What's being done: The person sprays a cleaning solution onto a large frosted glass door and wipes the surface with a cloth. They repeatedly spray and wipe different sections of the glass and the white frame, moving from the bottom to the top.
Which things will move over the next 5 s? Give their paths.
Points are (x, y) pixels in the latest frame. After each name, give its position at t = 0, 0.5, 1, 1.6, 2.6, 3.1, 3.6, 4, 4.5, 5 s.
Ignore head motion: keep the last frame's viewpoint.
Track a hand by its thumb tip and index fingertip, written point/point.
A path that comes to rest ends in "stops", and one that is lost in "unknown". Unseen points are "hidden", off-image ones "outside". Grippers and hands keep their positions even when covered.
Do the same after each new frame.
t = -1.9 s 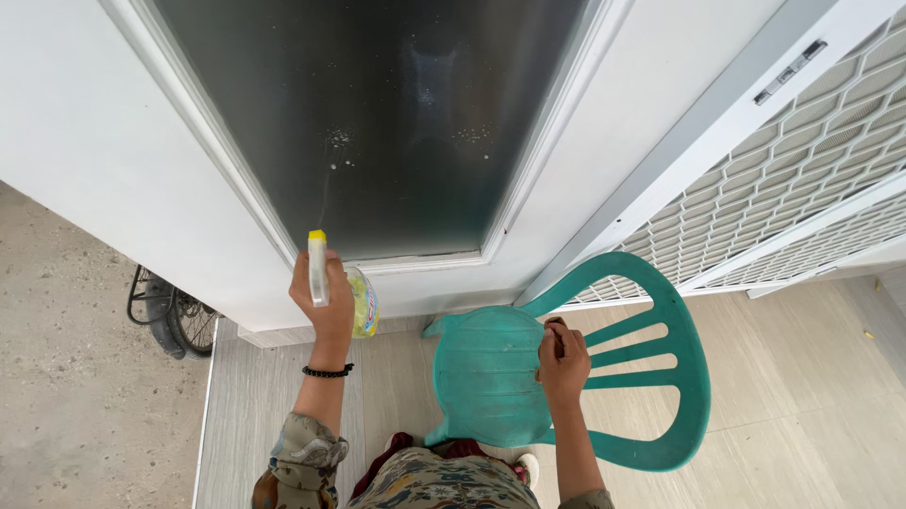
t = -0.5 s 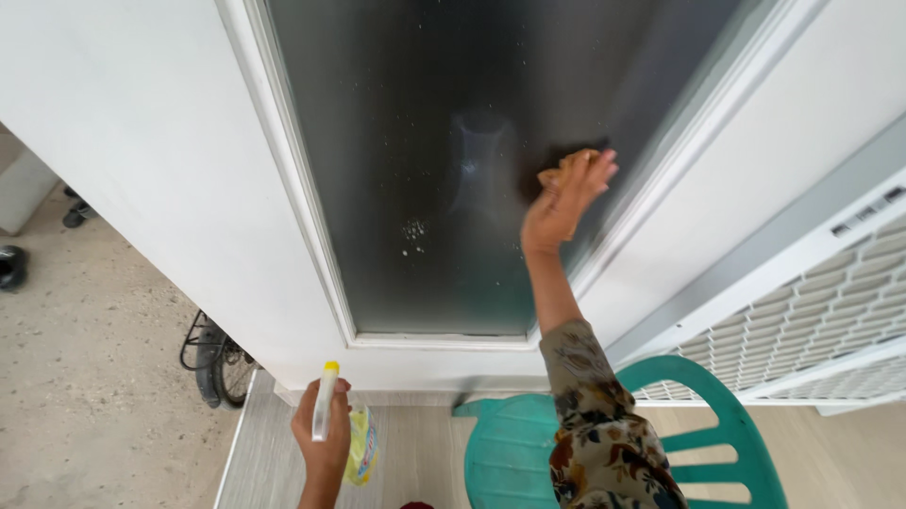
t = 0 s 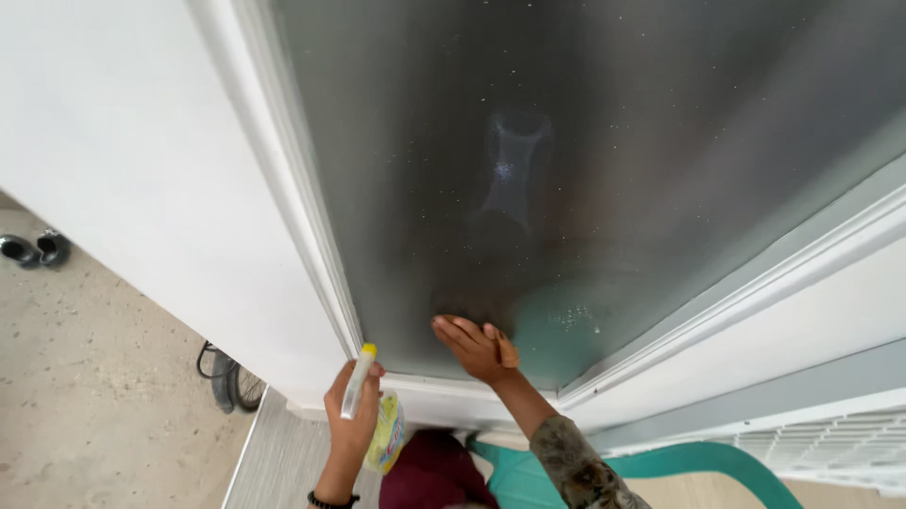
clear spray bottle with yellow nozzle: (377, 421) (372, 385) (349, 407) (334, 414) (443, 465) (496, 478) (588, 489) outside outside outside
tan cleaning cloth: (495, 344) (486, 273) (529, 331) (457, 343) (476, 409) (511, 425) (520, 282) (617, 316) (700, 293) (629, 340)
left hand: (372, 367)/(383, 370) (356, 334)/(364, 338) (339, 357)/(348, 362) (345, 371)/(354, 376) (421, 369)/(482, 358) (498, 445)/(525, 414) (521, 286)/(523, 272) (650, 330)/(706, 327) (722, 290)/(795, 271) (659, 356)/(694, 339)
right hand: (454, 331)/(438, 318) (458, 272)/(470, 242) (485, 318)/(478, 306) (417, 330)/(404, 314) (450, 434)/(490, 383) (519, 470)/(534, 397) (600, 475)/(620, 412) (641, 496)/(648, 430) outside/(704, 453) outside/(717, 470)

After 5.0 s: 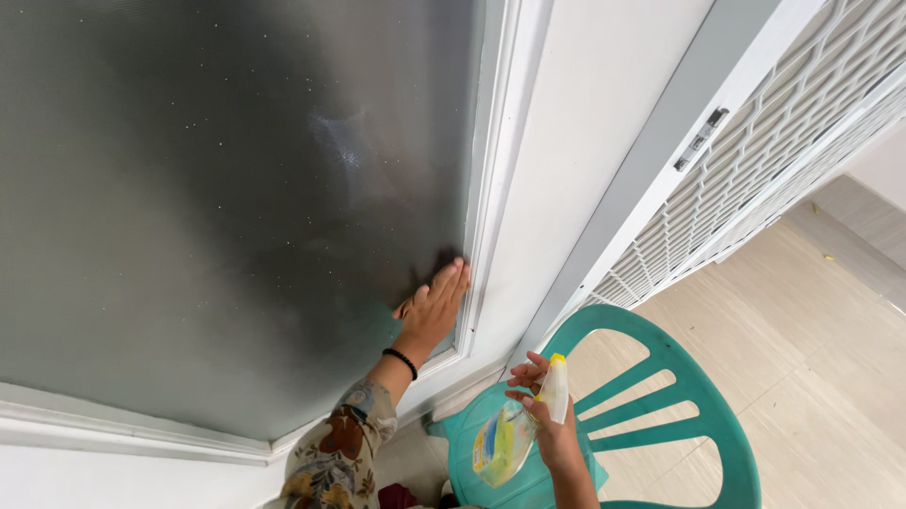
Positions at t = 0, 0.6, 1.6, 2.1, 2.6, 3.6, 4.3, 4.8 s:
clear spray bottle with yellow nozzle: (512, 433) (505, 438) (509, 443) (487, 450) (488, 445) (464, 453) (454, 452) (457, 444)
tan cleaning cloth: (422, 296) (425, 173) (387, 245) (391, 320) (258, 241) (124, 310) (53, 330) (179, 372)
left hand: (454, 291)/(464, 262) (463, 178)/(460, 164) (376, 255)/(386, 222) (397, 324)/(407, 296) (275, 253)/(273, 224) (174, 324)/(116, 300) (129, 339)/(39, 325) (249, 367)/(173, 372)
right hand: (526, 401)/(528, 354) (520, 404)/(526, 363) (522, 411)/(528, 372) (493, 418)/(496, 378) (496, 413)/(499, 374) (464, 418)/(464, 382) (455, 414)/(457, 381) (460, 410)/(462, 377)

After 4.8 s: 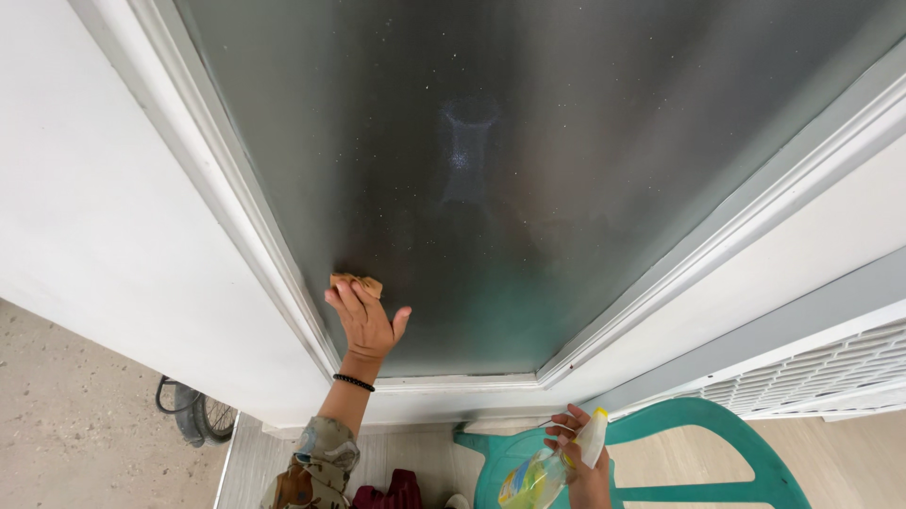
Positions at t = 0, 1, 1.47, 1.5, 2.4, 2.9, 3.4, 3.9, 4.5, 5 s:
clear spray bottle with yellow nozzle: (545, 469) (549, 476) (565, 488) (566, 489) outside outside outside outside stops
tan cleaning cloth: (357, 286) (326, 242) (472, 163) (490, 164) (589, 302) (583, 292) (546, 332) (530, 316) (536, 341) (553, 347)
left hand: (407, 307)/(354, 283) (389, 267)/(323, 240) (538, 210)/(478, 157) (553, 211)/(496, 156) (592, 334)/(613, 306) (574, 311)/(598, 295) (525, 347)/(559, 340) (521, 334)/(545, 318) (529, 358)/(540, 341) (547, 362)/(548, 351)
right hand: (563, 440)/(571, 408) (567, 439)/(574, 409) (588, 451)/(596, 423) (589, 453)/(598, 425) (617, 482)/(630, 462) (626, 496)/(638, 477) (619, 506)/(632, 488) outside/(636, 500) outside/(624, 500) outside/(622, 505)

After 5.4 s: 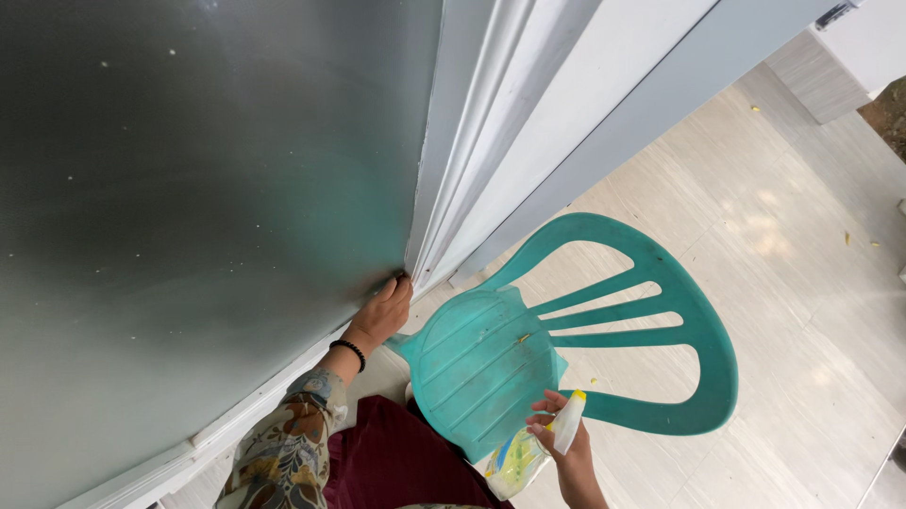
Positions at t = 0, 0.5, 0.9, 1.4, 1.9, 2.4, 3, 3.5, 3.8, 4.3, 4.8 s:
clear spray bottle with yellow nozzle: (527, 452) (516, 451) (492, 449) (455, 444) (434, 453) (413, 457) (401, 467) (400, 459) (408, 464) (430, 466) (442, 460)
tan cleaning cloth: (401, 279) (392, 292) (340, 323) (272, 362) (196, 415) (195, 410) (266, 355) (225, 389) (194, 425) (208, 418) (268, 399)
left hand: (400, 302)/(399, 285) (384, 309)/(387, 298) (336, 341)/(338, 325) (278, 377)/(275, 364) (215, 423)/(212, 410) (219, 408)/(187, 406) (267, 357)/(271, 352) (205, 407)/(200, 397) (213, 418)/(188, 423) (223, 402)/(189, 423) (297, 372)/(279, 373)
right hand: (533, 425)/(546, 395) (520, 423)/(534, 393) (495, 419)/(508, 385) (454, 416)/(464, 378) (429, 426)/(438, 388) (408, 431)/(417, 390) (400, 441)/(409, 399) (397, 432)/(404, 391) (400, 438)/(408, 396) (425, 437)/(441, 398) (439, 432)/(453, 394)

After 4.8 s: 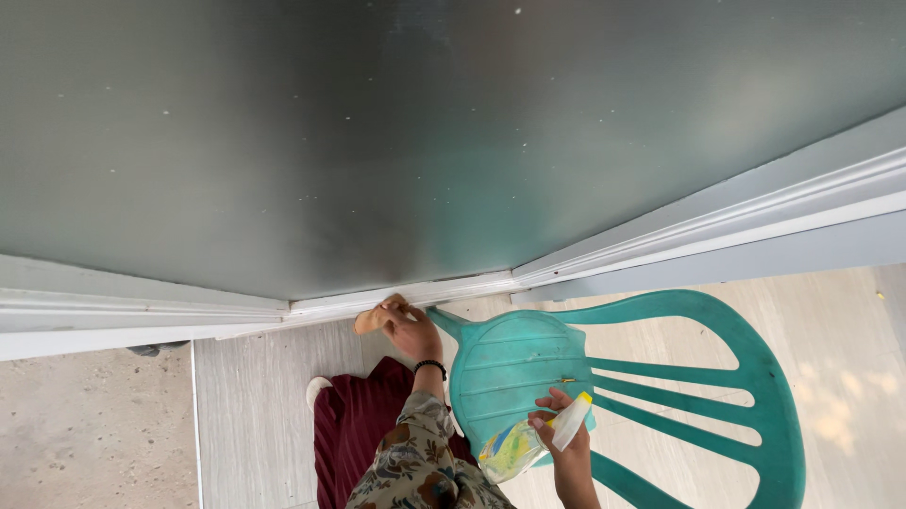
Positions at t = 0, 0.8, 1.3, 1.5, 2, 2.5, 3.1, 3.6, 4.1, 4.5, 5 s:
clear spray bottle with yellow nozzle: (522, 444) (559, 460) (529, 401) (500, 401) (439, 435) (366, 404) (351, 374) (312, 380) (290, 407) (275, 414) (277, 411)
tan cleaning cloth: (377, 317) (480, 306) (529, 342) (508, 340) (453, 400) (491, 290) (485, 276) (469, 285) (368, 300) (381, 299) (338, 296)
left hand: (409, 307)/(394, 300) (473, 300)/(472, 298) (504, 323)/(513, 331) (507, 359)/(509, 344) (442, 393)/(440, 375) (354, 378)/(353, 362) (318, 355)/(321, 339) (293, 361)/(294, 345) (271, 390)/(266, 375) (253, 400)/(247, 388) (256, 395)/(252, 381)
right hand: (534, 418)/(552, 393) (573, 436)/(588, 411) (533, 385)/(544, 330) (495, 384)/(509, 338) (437, 416)/(441, 381) (492, 295)/(497, 290) (476, 270)/(486, 269) (456, 294)/(472, 274) (366, 306)/(368, 290) (369, 310)/(392, 284) (327, 312)/(331, 288)

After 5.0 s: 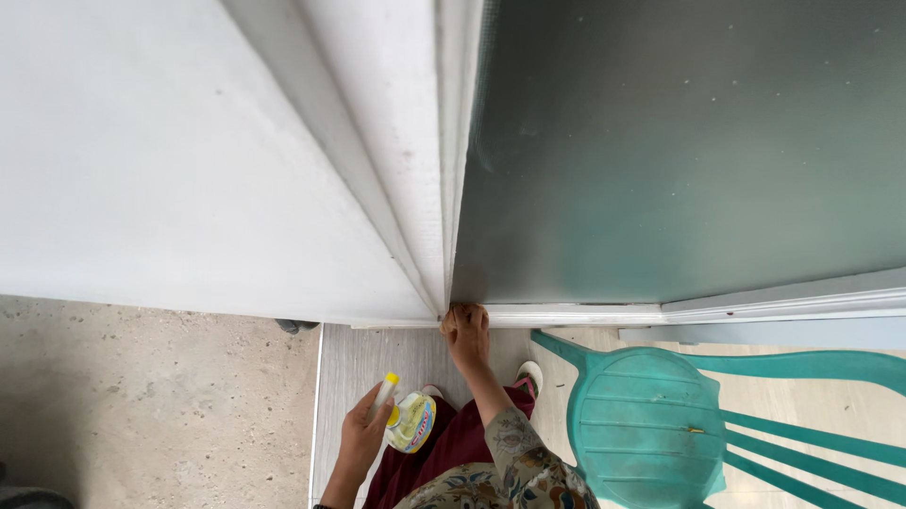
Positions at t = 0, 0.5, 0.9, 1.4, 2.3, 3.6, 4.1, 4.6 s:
clear spray bottle with yellow nozzle: (406, 418) (409, 412) (409, 413) (405, 418) (409, 422) (461, 400) (490, 381) (447, 402)
tan cleaning cloth: (460, 315) (455, 324) (494, 329) (462, 334) (521, 329) (609, 328) (640, 329) (517, 315)
left hand: (391, 400)/(386, 386) (394, 394)/(388, 379) (393, 394)/(385, 381) (389, 401)/(383, 387) (395, 403)/(389, 388) (451, 381)/(446, 363) (480, 364)/(471, 347) (434, 390)/(426, 373)
right hand: (449, 329)/(454, 307) (444, 337)/(450, 312) (505, 317)/(508, 316) (445, 347)/(453, 333) (507, 352)/(533, 323) (560, 337)/(599, 312) (578, 332)/(602, 317) (544, 308)/(545, 310)

